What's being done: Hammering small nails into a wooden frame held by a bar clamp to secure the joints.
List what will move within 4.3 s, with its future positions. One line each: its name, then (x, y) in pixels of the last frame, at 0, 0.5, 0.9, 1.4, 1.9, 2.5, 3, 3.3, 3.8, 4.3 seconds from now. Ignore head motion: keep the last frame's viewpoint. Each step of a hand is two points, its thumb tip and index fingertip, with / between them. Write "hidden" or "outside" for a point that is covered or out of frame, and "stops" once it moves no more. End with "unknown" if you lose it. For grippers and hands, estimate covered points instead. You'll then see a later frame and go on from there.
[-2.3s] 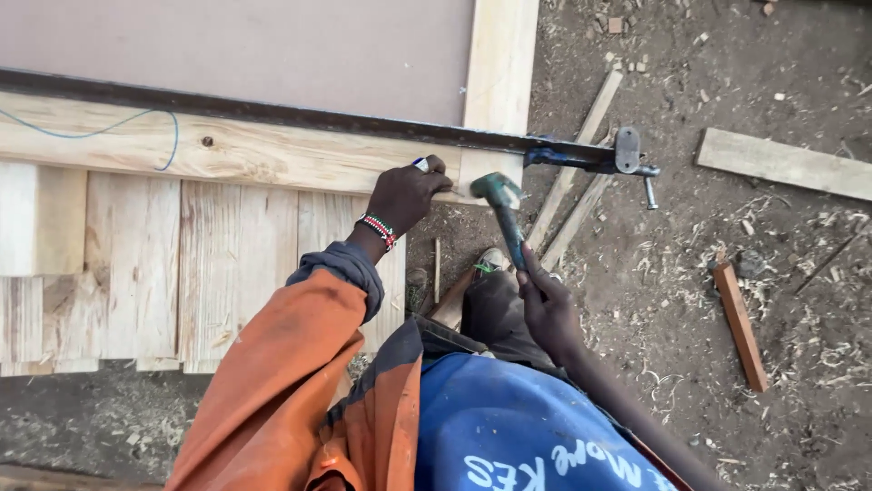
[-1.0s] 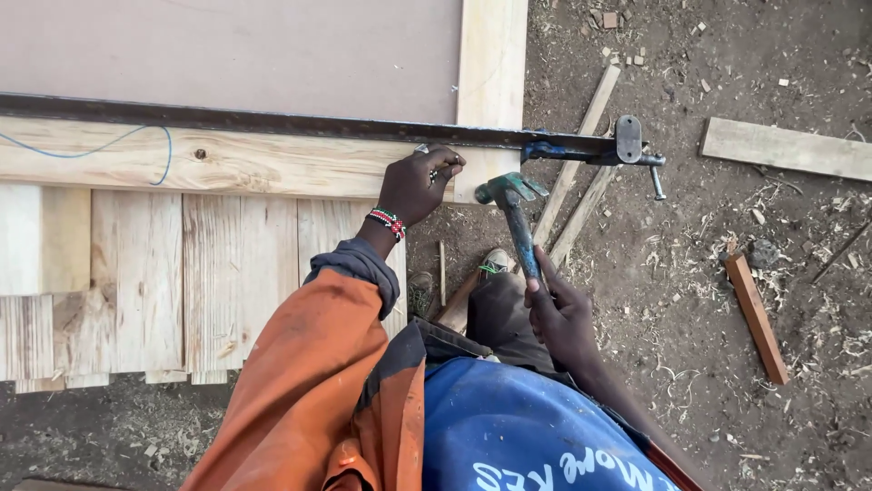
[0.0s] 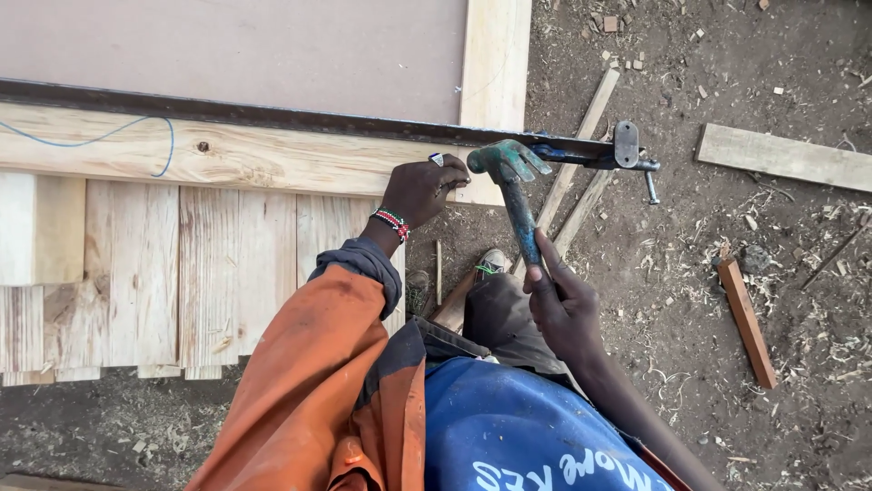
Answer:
green claw hammer with blue handle: (518, 207) (539, 205) (555, 228) (505, 202) (518, 205) (508, 221) (491, 232) (495, 230) (536, 220) (528, 226)
bunch of small metal nails: (421, 161) (412, 152) (410, 152) (407, 151) (404, 151) (473, 258) (477, 254) (478, 255) hidden hidden
left hand: (457, 183)/(459, 185) (430, 143)/(450, 140) (426, 147)/(445, 144) (423, 148)/(440, 145) (421, 151)/(437, 145) (469, 230)/(471, 217) (466, 227)/(473, 219) (464, 226)/(478, 232) (507, 254)/(521, 272) (488, 239)/(495, 235)
right hand: (540, 274)/(543, 237) (546, 279)/(558, 246) (546, 296)/(563, 268) (516, 257)/(520, 228) (527, 274)/(534, 242) (492, 272)/(500, 269) (489, 284)/(496, 286) (493, 287)/(502, 296) (517, 271)/(520, 293) (514, 279)/(516, 278)

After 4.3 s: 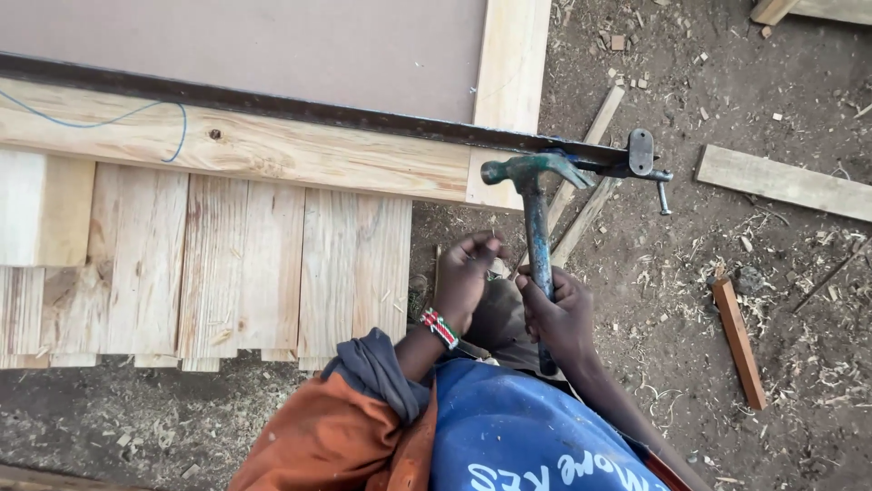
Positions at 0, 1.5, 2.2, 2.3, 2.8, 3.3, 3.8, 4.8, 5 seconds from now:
green claw hammer with blue handle: (537, 229) (520, 220) (525, 227) (522, 228) (521, 229) (524, 227) (522, 227) (533, 189) (549, 199)
left hand: (497, 240)/(504, 236) (448, 173)/(454, 178) (458, 178)/(459, 181) (458, 174)/(457, 177) (452, 167)/(460, 154) (472, 157)/(476, 150) (468, 165)/(469, 168) (460, 167)/(473, 165) (439, 134)/(460, 140)
right hand: (521, 279)/(522, 280) (533, 271)/(539, 239) (539, 278)/(543, 248) (538, 277)/(543, 248) (535, 278)/(539, 247) (536, 279)/(541, 248) (537, 277)/(541, 247) (541, 251)/(548, 213) (546, 265)/(563, 235)

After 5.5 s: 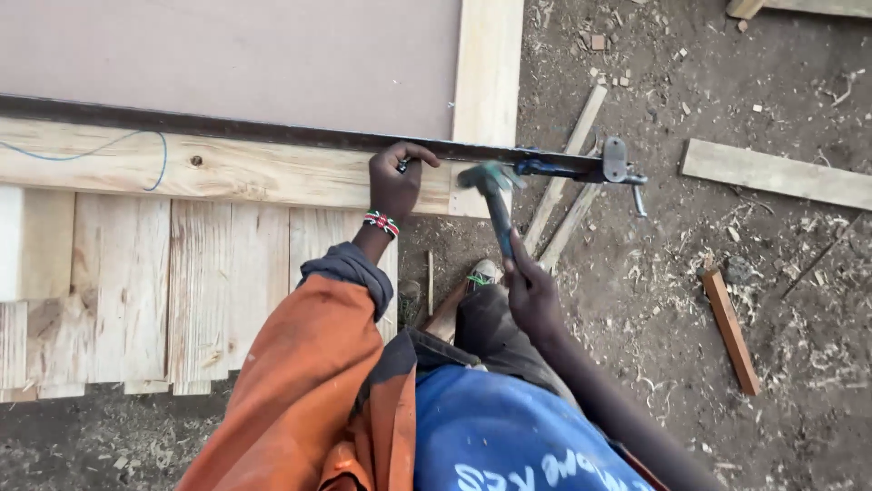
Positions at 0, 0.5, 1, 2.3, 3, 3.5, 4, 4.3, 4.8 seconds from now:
green claw hammer with blue handle: (499, 214) (503, 212) (505, 234) (535, 229) (508, 218) (519, 197) (514, 224) (508, 228) (507, 231)
bunch of small metal nails: (403, 166) (400, 165) (408, 203) hidden hidden hidden hidden hidden hidden
left hand: (416, 162)/(436, 164) (417, 163)/(432, 163) (405, 173)/(417, 178) (447, 206)/(457, 201) (435, 183)/(435, 182) (435, 186)/(434, 189) (439, 187)/(435, 186) (434, 192)/(431, 186) (444, 185)/(440, 185)
right hand: (509, 264)/(514, 236) (513, 266)/(517, 235) (490, 283)/(500, 292) (524, 276)/(526, 282) (526, 269)/(527, 235) (534, 259)/(542, 223) (528, 271)/(530, 242) (524, 275)/(526, 244) (521, 277)/(524, 246)

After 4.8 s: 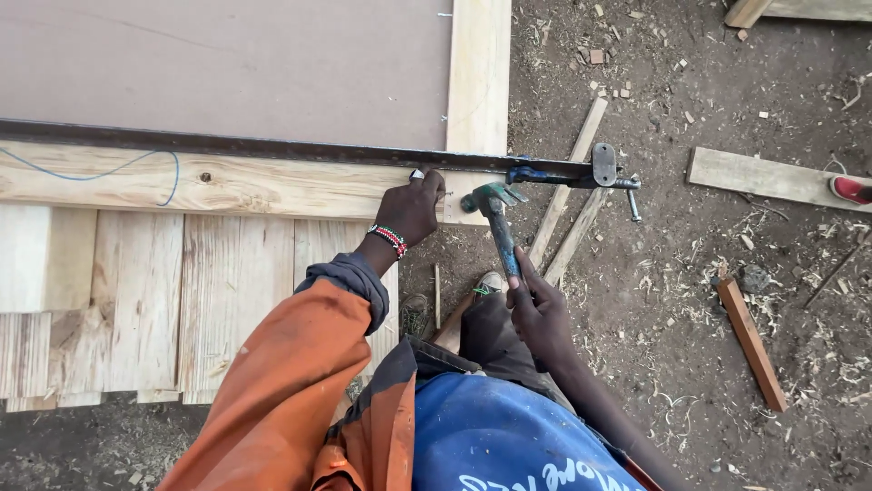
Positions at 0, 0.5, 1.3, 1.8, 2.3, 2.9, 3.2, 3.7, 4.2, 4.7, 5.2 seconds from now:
green claw hammer with blue handle: (501, 236) (501, 237) (506, 231) (502, 212) (520, 204) (500, 218) (489, 210) (506, 238) (492, 257) (503, 244) (517, 243)
bunch of small metal nails: hidden hidden hidden hidden (405, 179) (389, 178) (391, 174) (433, 227) (471, 276) (460, 271) (448, 266)
left hand: (441, 194)/(437, 194) (442, 176)/(444, 172) (449, 179)/(452, 176) (449, 184)/(453, 179) (420, 162)/(430, 156) (408, 160)/(414, 156) (409, 156)/(415, 152) (407, 169)/(407, 161) (483, 266)/(481, 247) (487, 265)/(492, 274) (475, 262)/(475, 261)
right hand: (516, 280)/(519, 251) (516, 285)/(517, 253) (524, 288)/(528, 248) (520, 267)/(523, 233) (526, 273)/(536, 237) (518, 272)/(520, 239) (503, 260)/(502, 230) (499, 290)/(523, 254) (476, 299)/(479, 299) (486, 287)/(490, 296) (510, 283)/(517, 297)

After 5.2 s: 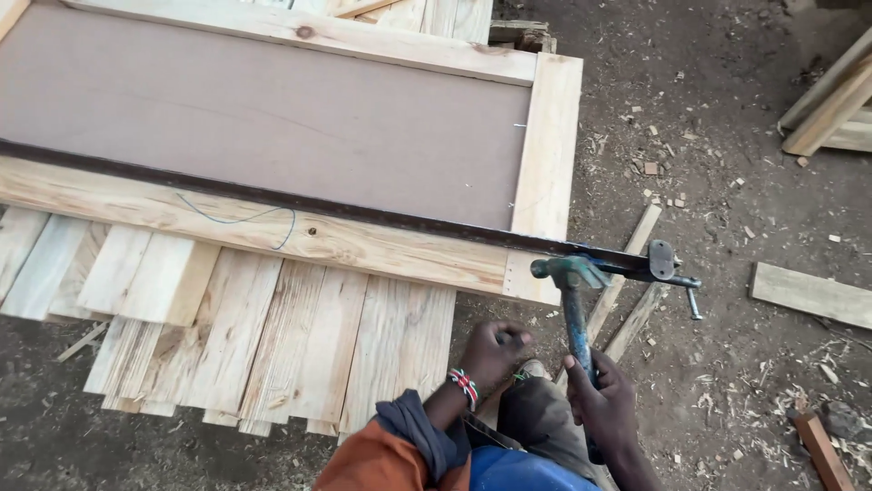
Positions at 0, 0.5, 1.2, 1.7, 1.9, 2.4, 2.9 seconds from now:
green claw hammer with blue handle: (574, 323) (568, 326) (541, 289) (554, 294) (561, 294) (585, 337) (583, 372)
bunch of small metal nails: (504, 337) hidden hidden hidden hidden (474, 263) (471, 260)
left hand: (531, 336)/(530, 336) (493, 261)/(494, 264) (486, 262)/(496, 260) (488, 262)/(496, 263) (489, 261)/(496, 261) (488, 256)/(490, 249) (480, 252)/(485, 239)
right hand: (565, 359)/(570, 374) (571, 376)/(584, 338) (549, 337)/(556, 305) (564, 341)/(570, 309) (569, 343)/(577, 308) (592, 382)/(602, 352) (589, 415)/(594, 391)

